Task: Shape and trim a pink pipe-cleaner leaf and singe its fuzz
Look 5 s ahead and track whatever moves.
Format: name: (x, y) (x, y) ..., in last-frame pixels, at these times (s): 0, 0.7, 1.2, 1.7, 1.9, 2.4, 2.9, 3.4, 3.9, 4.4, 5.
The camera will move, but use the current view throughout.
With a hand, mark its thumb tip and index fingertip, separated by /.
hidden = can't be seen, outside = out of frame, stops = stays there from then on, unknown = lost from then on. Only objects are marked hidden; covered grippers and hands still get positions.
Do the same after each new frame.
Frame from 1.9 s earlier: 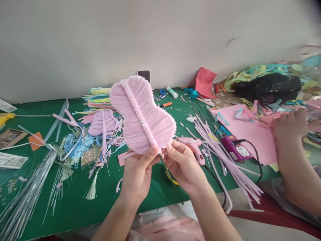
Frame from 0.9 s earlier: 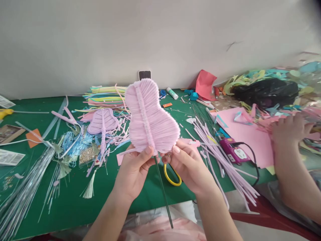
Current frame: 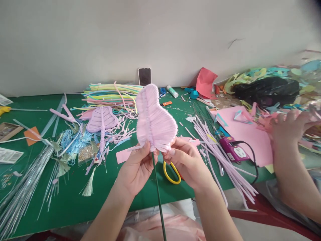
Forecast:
large pink pipe-cleaner leaf on a wire stem: (153, 119) (154, 119) (157, 117) (163, 123) (162, 120) (158, 121) (156, 118) (150, 116) (159, 123) (158, 118) (150, 113)
left hand: (151, 141)/(153, 141) (159, 147)/(155, 146) (161, 149)/(156, 143) (162, 150)/(160, 149) (161, 147)/(161, 146) (159, 145)/(162, 149) (160, 145)/(162, 148) (157, 143)/(157, 145) (158, 144)/(158, 148) (165, 148)/(164, 144) (168, 148)/(165, 150)
right hand: (166, 150)/(166, 150) (169, 148)/(169, 144) (174, 152)/(164, 147) (168, 162)/(165, 154) (167, 160)/(165, 149) (167, 158)/(161, 151) (170, 147)/(169, 151) (168, 155)/(169, 152) (168, 159)/(168, 153) (168, 159)/(165, 155) (171, 152)/(170, 154)

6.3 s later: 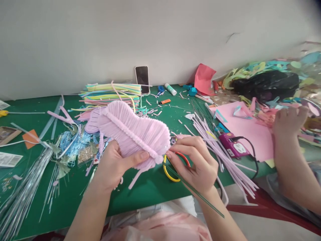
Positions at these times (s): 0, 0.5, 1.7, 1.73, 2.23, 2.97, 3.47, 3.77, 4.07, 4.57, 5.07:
large pink pipe-cleaner leaf on a wire stem: (134, 133) (130, 138) (114, 132) (114, 131) (119, 133) (127, 128) (113, 127) (117, 131) (118, 130) (132, 132) (131, 133)
left hand: (153, 151)/(147, 138) (149, 161)/(144, 147) (151, 144)/(142, 130) (151, 144)/(144, 131) (156, 145)/(148, 131) (138, 126)/(134, 134) (114, 121)/(131, 135) (113, 127)/(126, 130) (113, 126)/(126, 128) (125, 124)/(134, 123) (121, 125)/(131, 119)
right hand: (169, 149)/(170, 153) (163, 158)/(163, 149) (169, 152)/(166, 151) (167, 150)/(164, 148) (164, 146)/(161, 147) (181, 136)/(170, 140) (149, 157)/(147, 153) (147, 146)/(147, 144) (145, 147)/(147, 144) (153, 152)/(155, 148) (155, 146)/(156, 144)

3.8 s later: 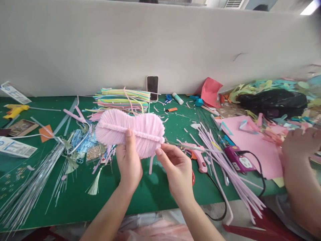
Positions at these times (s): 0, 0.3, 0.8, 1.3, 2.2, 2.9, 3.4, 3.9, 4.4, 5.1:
large pink pipe-cleaner leaf on a wire stem: (130, 133) (132, 132) (144, 135) (143, 135) (130, 140) (137, 136) (160, 141) (153, 140) (139, 134) (144, 140)
left hand: (129, 128)/(138, 133) (129, 127)/(138, 130) (139, 127)/(146, 127) (135, 127)/(143, 123) (136, 144)/(141, 162) (134, 135)/(146, 139) (155, 133)/(162, 143) (147, 134)/(153, 145) (136, 128)/(141, 133) (145, 133)/(142, 144)
right hand: (157, 149)/(156, 147) (155, 150)/(157, 148) (163, 155)/(165, 152) (165, 150)/(165, 148) (173, 140)/(169, 146) (179, 138)/(172, 139) (180, 141)/(181, 145) (169, 143)/(172, 148) (165, 161)/(163, 150) (164, 160)/(163, 166)

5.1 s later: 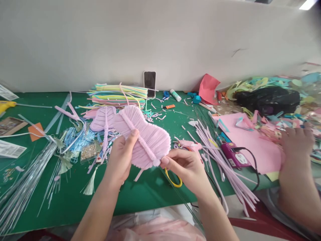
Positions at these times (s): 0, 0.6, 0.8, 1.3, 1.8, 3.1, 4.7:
large pink pipe-cleaner leaf on a wire stem: (140, 138) (145, 139) (146, 140) (145, 139) (152, 144) (151, 138) (153, 139)
left hand: (141, 131)/(139, 142) (153, 138)/(151, 140) (154, 138)/(153, 140) (156, 139)/(149, 142) (160, 143)/(156, 140) (164, 152)/(165, 145) (168, 149)/(166, 144)
right hand: (161, 158)/(161, 165) (162, 161)/(162, 169) (163, 160)/(162, 169) (163, 159)/(162, 170) (163, 158)/(165, 171) (171, 157)/(171, 155) (171, 149)/(172, 159)

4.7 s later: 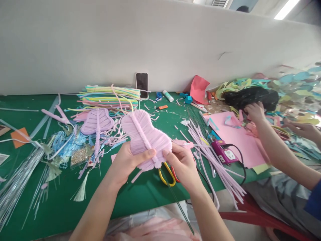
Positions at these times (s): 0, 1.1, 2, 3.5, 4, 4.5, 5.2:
large pink pipe-cleaner leaf on a wire stem: (145, 140) (133, 132) (138, 136) (124, 137) (114, 165) (119, 143) (119, 139)
left hand: (159, 149)/(157, 144) (139, 135)/(143, 139) (138, 133)/(143, 133) (146, 136)/(141, 129) unknown
right hand: (162, 150)/(164, 159) (156, 149)/(153, 152) (161, 155)/(166, 138) (163, 147)/(156, 149) (152, 146)/(150, 154) (157, 146)/(157, 152) (160, 148)/(158, 155)

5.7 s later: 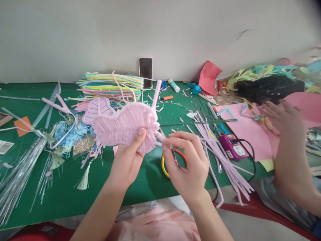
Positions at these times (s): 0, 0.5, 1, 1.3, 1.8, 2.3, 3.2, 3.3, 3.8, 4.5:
large pink pipe-cleaner leaf on a wire stem: (126, 127) (126, 127) (120, 128) (123, 128) (118, 131) (127, 128) (122, 119) (123, 119) stops
pink hot glue gun: (190, 138) (190, 138) (190, 138) (190, 138) (190, 138) (191, 140) (183, 139) (181, 138) (177, 137) (178, 137)
left hand: (145, 128)/(143, 123) (148, 127)/(140, 114) (147, 126)/(139, 117) (146, 126)/(136, 113) (146, 128)/(134, 117) (147, 126)/(136, 115) (147, 116)/(134, 103) (148, 116)/(134, 103) (149, 119)/(140, 108) (150, 119)/(139, 108)
right hand: (169, 145)/(163, 144) (163, 152)/(159, 152) (164, 148)/(162, 147) (170, 145)/(168, 145) (184, 141)/(187, 142) (184, 143)/(197, 143) (172, 145)/(178, 152) (170, 145)/(176, 152) (166, 146)/(172, 153) (166, 147)/(173, 152)

